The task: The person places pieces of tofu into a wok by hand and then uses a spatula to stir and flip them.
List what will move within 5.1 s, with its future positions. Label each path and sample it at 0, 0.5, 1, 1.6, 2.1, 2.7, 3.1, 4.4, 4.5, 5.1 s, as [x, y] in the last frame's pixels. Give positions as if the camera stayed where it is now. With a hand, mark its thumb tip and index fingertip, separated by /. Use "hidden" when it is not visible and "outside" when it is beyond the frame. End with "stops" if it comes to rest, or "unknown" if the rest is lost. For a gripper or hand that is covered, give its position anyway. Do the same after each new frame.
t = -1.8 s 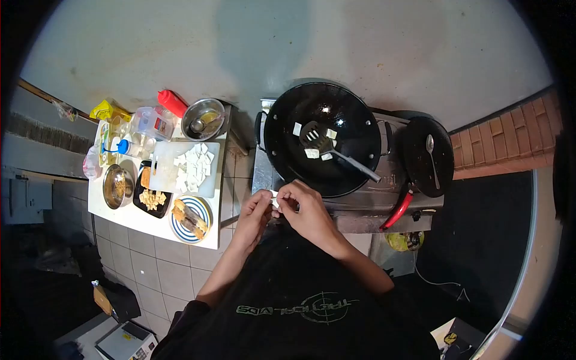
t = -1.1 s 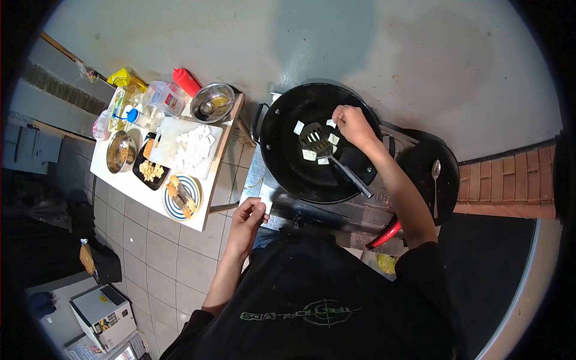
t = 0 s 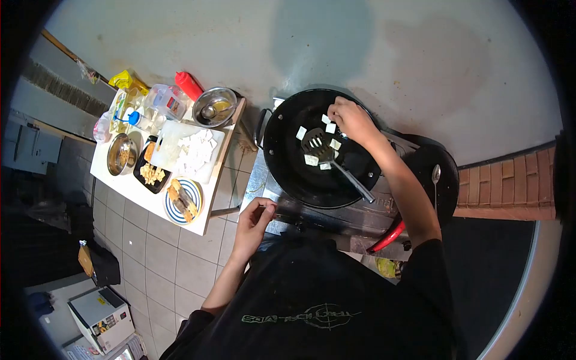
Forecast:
white tofu square: hidden hidden hidden hidden [183, 159] [247, 200] [339, 153] stops
white tofu square: hidden hidden hidden hidden hidden [227, 199] [248, 204] [297, 219] [303, 212] [342, 135]
white tofu square: hidden hidden hidden hidden [174, 148] [221, 188] [247, 196] [291, 209] [288, 209] [264, 210]
left hand: [272, 205]/[274, 203] [238, 200]/[241, 200] [187, 171]/[177, 161] [185, 159]/[181, 155] [172, 150]/[175, 148] [222, 191]/[222, 187] [250, 199]/[252, 195] [292, 211]/[289, 208] [291, 208]/[288, 206] [264, 208]/[261, 207]
right hand: [335, 114]/[334, 114] [329, 104]/[328, 102] [266, 203]/[264, 201] [213, 219]/[211, 218] [207, 218]/[206, 215] [243, 201]/[247, 199] [346, 148]/[346, 146] [302, 220]/[305, 216] [312, 214]/[315, 212] [354, 128]/[353, 128]

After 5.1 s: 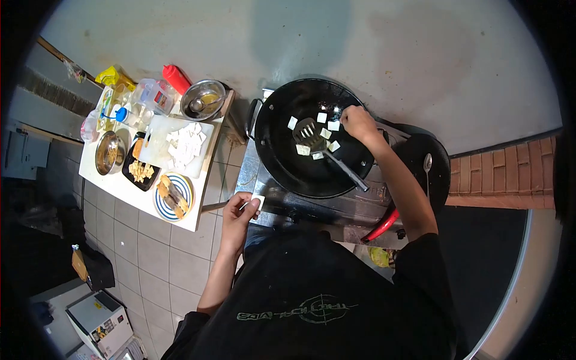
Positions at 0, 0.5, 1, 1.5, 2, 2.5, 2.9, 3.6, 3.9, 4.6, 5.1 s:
slotted metal spatula: [329, 155] [329, 155] [329, 155] [329, 155] [329, 155] [329, 156] [328, 153] [327, 151] [329, 145] [320, 104] [349, 104]
white tofu square: [257, 202] [284, 206] [314, 152] [292, 143] [292, 143] [292, 143] [292, 143] [292, 143] [292, 143] [292, 143] hidden
white tofu square: [292, 122] [292, 122] [292, 122] [292, 122] [292, 122] [292, 122] [292, 122] [292, 122] [292, 122] [292, 122] [299, 137]
left hand: [258, 200]/[255, 198] [280, 205]/[275, 199] [259, 201]/[258, 200] [236, 208]/[239, 208] [202, 193]/[236, 192] [201, 182]/[212, 184] [204, 182]/[216, 183] [211, 181]/[222, 184] [216, 180]/[226, 182] [256, 193]/[248, 196] [253, 193]/[247, 194]
right hand: [345, 117]/[344, 118] [295, 202]/[297, 192] [319, 150]/[320, 149] [320, 139]/[321, 143] [281, 209]/[280, 189] [363, 180]/[375, 178] [360, 175]/[372, 173] [348, 164]/[350, 160] [346, 157]/[352, 147] [357, 119]/[343, 100] [371, 116]/[367, 106]

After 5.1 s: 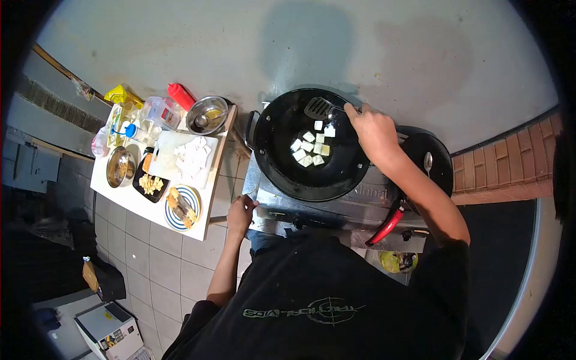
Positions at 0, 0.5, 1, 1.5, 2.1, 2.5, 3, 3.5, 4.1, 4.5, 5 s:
slotted metal spatula: [340, 109] [349, 115] [350, 125] [341, 134] [348, 142] [353, 137] [344, 138] [345, 139] [339, 147] [336, 152] [334, 149]
white tofu square: [329, 131] [329, 131] [330, 138] [328, 145] hidden hidden hidden hidden hidden hidden hidden
right hand: [360, 117]/[355, 108] [373, 132]/[364, 112] [372, 148]/[367, 128] [365, 158]/[358, 135] [371, 153]/[366, 157] [358, 125]/[364, 121] [342, 123]/[345, 113] [346, 119]/[351, 111] [340, 129]/[348, 123] [341, 135]/[350, 131] [339, 132]/[346, 128]

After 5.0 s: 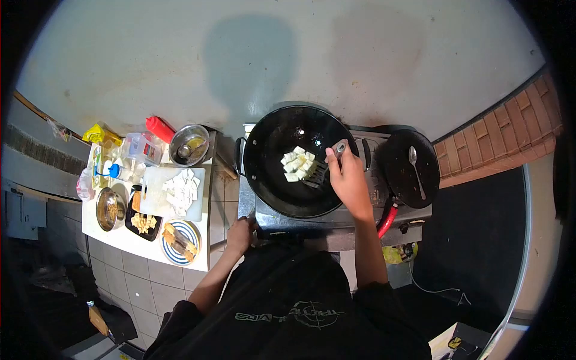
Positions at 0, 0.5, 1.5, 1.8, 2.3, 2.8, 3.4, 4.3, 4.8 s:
slotted metal spatula: [326, 165] [325, 162] [330, 168] [329, 168] [336, 172] [333, 172] [327, 169] [331, 170] [324, 170]
right hand: [329, 149]/[335, 142] [329, 144]/[334, 137] [331, 147]/[338, 139] [330, 147]/[337, 141] [340, 150]/[347, 142] [336, 152]/[342, 152] [335, 152]/[340, 154] [336, 151]/[341, 154] [330, 152]/[336, 156]

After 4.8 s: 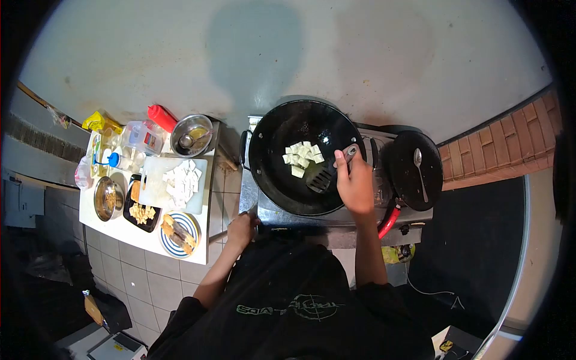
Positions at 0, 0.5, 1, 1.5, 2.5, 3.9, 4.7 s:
slotted metal spatula: [332, 168] [329, 168] [334, 171] [336, 173] [339, 179] [340, 182] [338, 176]
left hand: [257, 219]/[254, 217] [256, 219]/[254, 218] [256, 220]/[254, 218] [258, 218]/[253, 218] [257, 218]/[254, 216] [302, 256]/[302, 254] [284, 255]/[286, 252]
right hand: [340, 150]/[346, 155] [341, 150]/[345, 155] [343, 148]/[348, 154] [347, 152]/[351, 157] [350, 159]/[354, 165] [344, 173]/[352, 177] [344, 158]/[351, 162]

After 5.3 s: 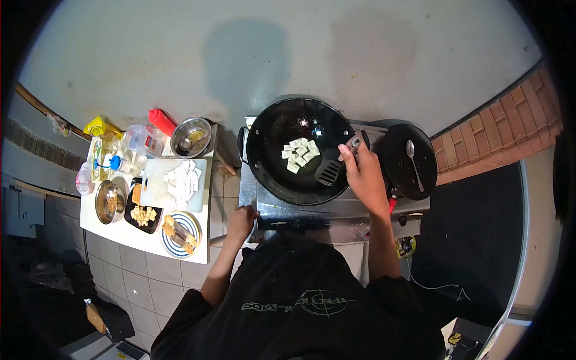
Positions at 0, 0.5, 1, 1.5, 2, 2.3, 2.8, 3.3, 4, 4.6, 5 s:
slotted metal spatula: [339, 162] [340, 156] [318, 150] [306, 147] [300, 163] [337, 142] [324, 148] [310, 158] [319, 169] [331, 157] [345, 144]
right hand: [342, 145]/[348, 139] [341, 143]/[348, 144] [330, 137]/[331, 142] [307, 171]/[308, 163] [304, 186]/[303, 177] [338, 136]/[343, 135] [337, 136]/[336, 146] [312, 175]/[317, 175] [318, 197]/[326, 193] [328, 167]/[336, 166] [347, 130]/[352, 135]

